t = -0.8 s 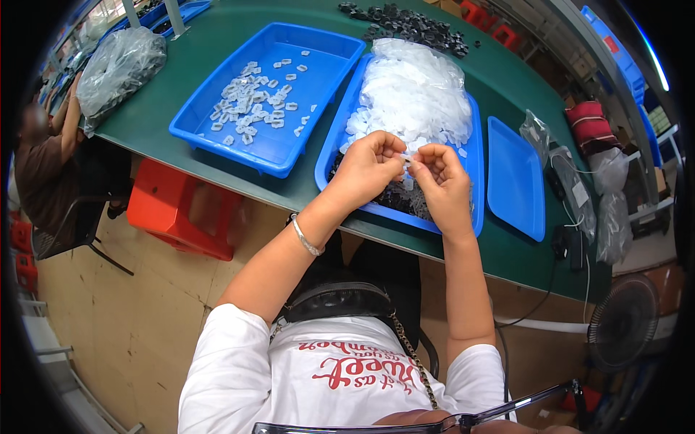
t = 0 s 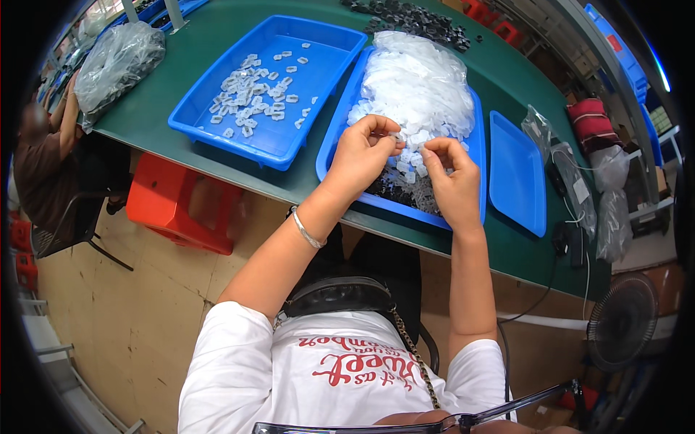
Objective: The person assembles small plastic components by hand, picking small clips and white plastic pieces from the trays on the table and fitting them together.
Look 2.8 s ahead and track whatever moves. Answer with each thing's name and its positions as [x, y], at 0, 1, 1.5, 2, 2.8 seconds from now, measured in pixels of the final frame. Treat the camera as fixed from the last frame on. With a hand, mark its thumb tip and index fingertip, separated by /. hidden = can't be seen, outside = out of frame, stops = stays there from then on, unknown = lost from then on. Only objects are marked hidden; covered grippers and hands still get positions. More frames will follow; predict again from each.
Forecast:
small white plastic piece: hidden [397, 142] [410, 152] [409, 145] [412, 147]
left hand: [395, 136]/[399, 130] [398, 141]/[400, 131] [407, 151]/[413, 145] [405, 145]/[408, 139] [406, 148]/[407, 142]
right hand: [430, 152]/[432, 148] [417, 164]/[417, 164] [423, 148]/[419, 140] [431, 147]/[430, 137] [419, 154]/[421, 144]

